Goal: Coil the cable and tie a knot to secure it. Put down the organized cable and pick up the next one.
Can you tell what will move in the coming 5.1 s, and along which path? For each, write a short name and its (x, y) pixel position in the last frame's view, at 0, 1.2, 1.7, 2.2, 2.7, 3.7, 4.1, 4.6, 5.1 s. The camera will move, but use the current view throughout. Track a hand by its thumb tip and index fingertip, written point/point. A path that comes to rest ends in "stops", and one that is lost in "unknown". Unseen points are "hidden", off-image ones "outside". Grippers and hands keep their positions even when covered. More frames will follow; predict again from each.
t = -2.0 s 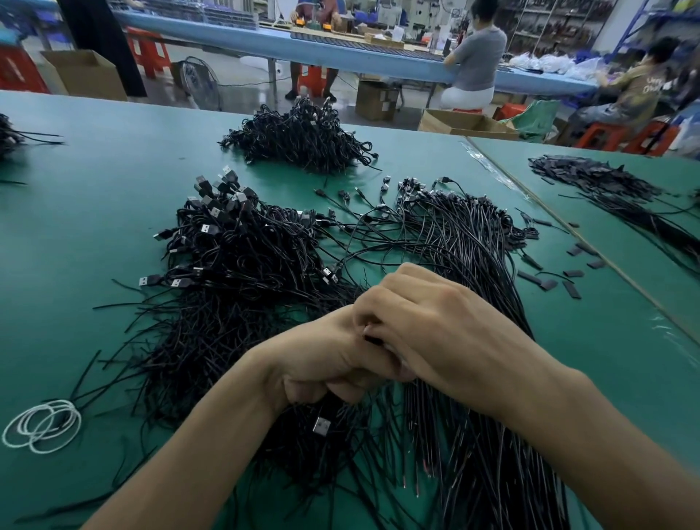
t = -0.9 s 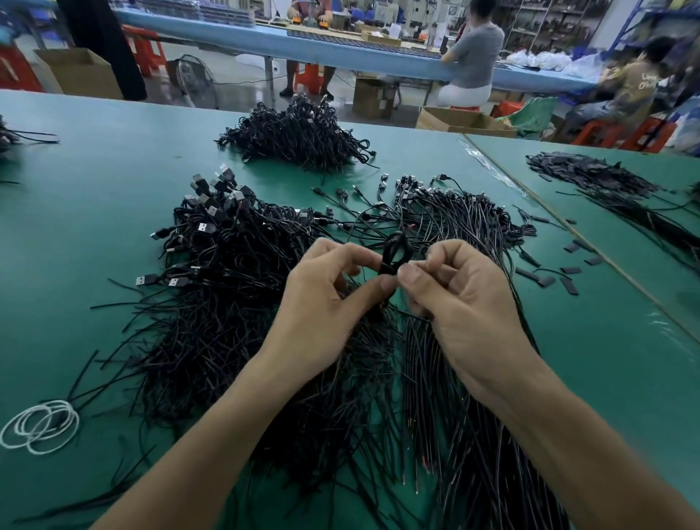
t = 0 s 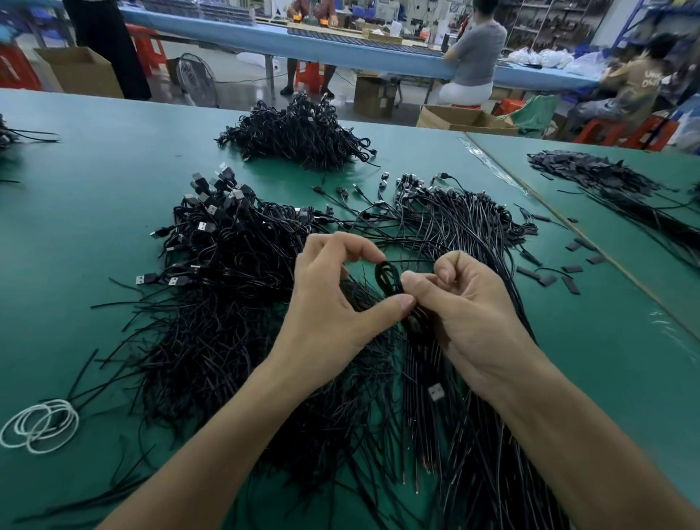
black USB cable: (399, 297) (388, 284) (375, 288) (264, 254) hidden hidden hidden hidden hidden
black USB cable: hidden hidden hidden hidden (373, 306) (392, 268) (427, 270) (339, 288) (327, 298)
left hand: (413, 299)/(384, 260) (405, 298)/(378, 291) (387, 303)/(368, 276) (286, 259)/(276, 243) (357, 289)/(369, 244) (387, 296)/(336, 304) (412, 292)/(370, 361) (338, 235)/(362, 256) (329, 207)/(360, 255)
right hand: (403, 274)/(446, 280) (399, 278)/(443, 284) (381, 301)/(402, 295) (402, 317)/(414, 310) (374, 309)/(380, 318) (430, 269)/(427, 292) (466, 223)/(453, 247) (354, 310)/(351, 330) (357, 310)/(348, 330)

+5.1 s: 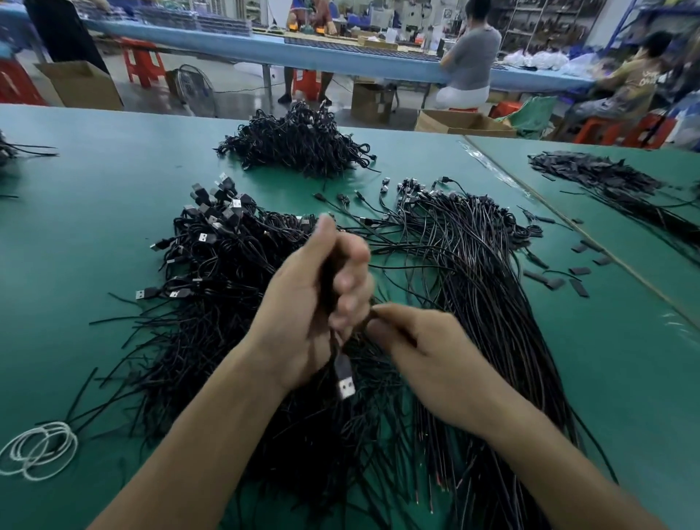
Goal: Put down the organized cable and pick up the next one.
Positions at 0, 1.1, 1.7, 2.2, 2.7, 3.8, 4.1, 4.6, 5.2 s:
black USB cable: (334, 311) (359, 319) (369, 351) (366, 334) (333, 291) (361, 302) (374, 303) (372, 320) (371, 338)
left hand: (334, 217)/(368, 266) (365, 261)/(388, 275) (416, 291)/(371, 346) (381, 267)/(405, 341) (338, 236)/(340, 303) (355, 277)/(412, 242) (368, 248)/(426, 270) unknown
right hand: (364, 321)/(356, 343) (377, 354)/(388, 386) (404, 318)/(416, 315) (381, 287)/(392, 290) (372, 389)/(383, 391) (406, 270)/(436, 247) (382, 300)/(394, 259) unknown

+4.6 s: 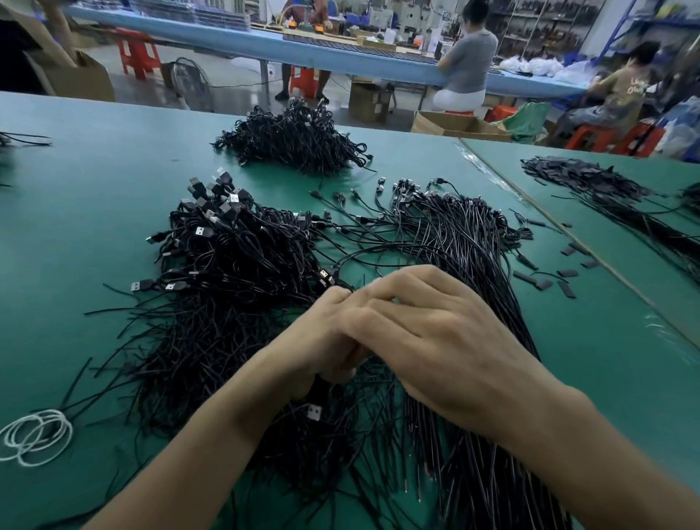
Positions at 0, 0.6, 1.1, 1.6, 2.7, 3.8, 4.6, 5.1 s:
black USB cable: (367, 312) (365, 330) (388, 340) (341, 380) (387, 350) (403, 291) (399, 302) (385, 299)

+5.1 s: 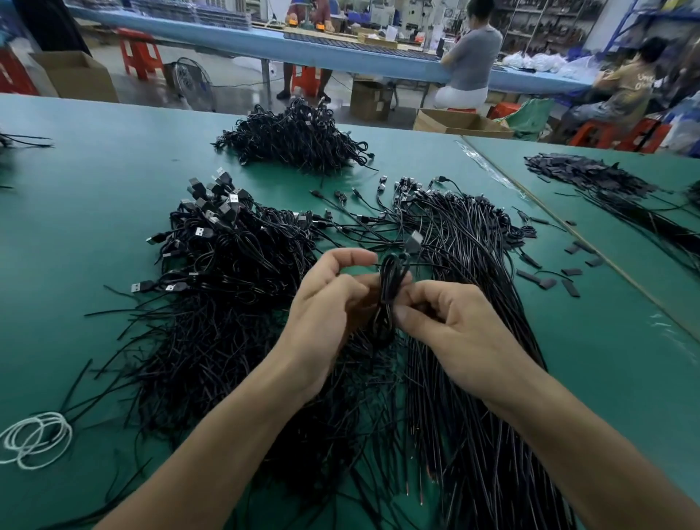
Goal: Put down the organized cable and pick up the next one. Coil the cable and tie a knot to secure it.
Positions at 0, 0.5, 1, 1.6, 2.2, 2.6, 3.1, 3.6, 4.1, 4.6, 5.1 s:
black USB cable: (385, 301) (404, 290) (375, 306) (257, 256) hidden hidden hidden hidden hidden hidden hidden
black USB cable: hidden hidden hidden hidden (361, 290) (386, 260) (363, 297) (398, 284) (352, 286) (337, 299) (360, 310)
left hand: (362, 288)/(379, 264) (417, 308)/(385, 283) (390, 292)/(390, 281) (277, 256)/(256, 230) (341, 295)/(347, 252) (329, 244)/(309, 278) (370, 293)/(353, 305) (412, 294)/(383, 366) (368, 261)/(383, 300) (321, 219)/(366, 230) (385, 261)/(366, 331)
right hand: (388, 308)/(386, 323) (406, 285)/(406, 296) (372, 317)/(368, 326) (428, 312)/(438, 303) (367, 293)/(371, 312) (463, 259)/(464, 285) (373, 304)/(359, 288) (415, 258)/(405, 267) (375, 294)/(381, 314) (364, 327)/(390, 357) (384, 281)/(386, 296)

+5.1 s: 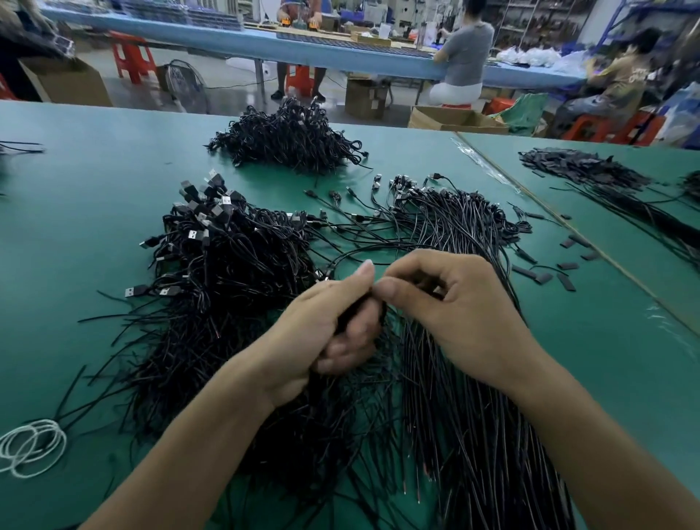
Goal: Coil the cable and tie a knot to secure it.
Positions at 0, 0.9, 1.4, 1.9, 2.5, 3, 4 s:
black USB cable: (352, 311) (356, 331) (351, 332) (313, 285) (316, 280) (310, 274) (369, 306)
left hand: (376, 261)/(358, 332) (389, 271)/(360, 350) (372, 274)/(417, 318) (316, 236)/(330, 292) (312, 240)/(335, 299) (302, 236)/(334, 287) (379, 253)/(378, 264)
right hand: (375, 282)/(378, 296) (368, 314)/(388, 312) (357, 299)/(371, 300) (353, 383)/(357, 366) (366, 342)/(368, 348) (358, 354)/(366, 361) (371, 278)/(363, 280)

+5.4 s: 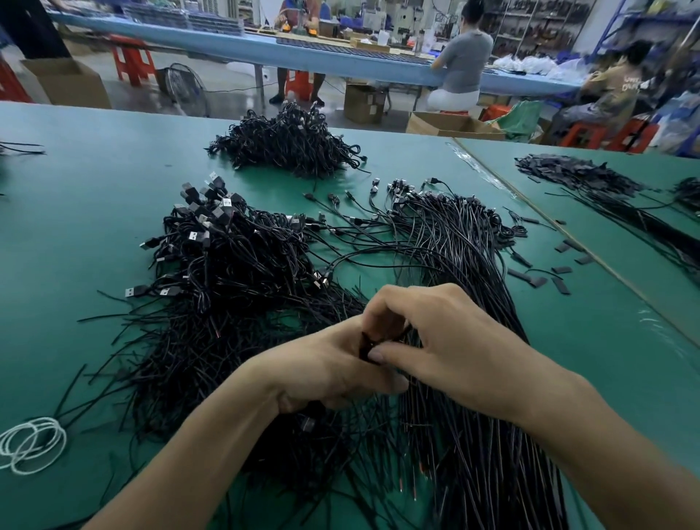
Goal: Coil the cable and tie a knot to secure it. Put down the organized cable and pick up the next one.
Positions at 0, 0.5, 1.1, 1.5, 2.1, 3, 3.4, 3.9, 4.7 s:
black USB cable: (370, 350) (372, 351) (357, 320) (375, 271) (376, 296) (373, 294) (376, 286) (368, 295) (248, 254)
left hand: (405, 384)/(404, 364) (385, 386)/(387, 367) (384, 321)/(407, 300) (385, 281)/(379, 268) (337, 241)/(364, 254) (360, 259)/(363, 260) (399, 299)/(364, 285) (349, 276)/(377, 268) (277, 282)/(257, 244)
right hand: (368, 350)/(365, 337) (361, 350)/(368, 352) (375, 290)/(388, 284) (391, 260)/(407, 265) (376, 297)/(403, 290) (374, 299)/(412, 290) (387, 285)/(423, 282) (376, 299)/(410, 295) (428, 328)/(433, 321)

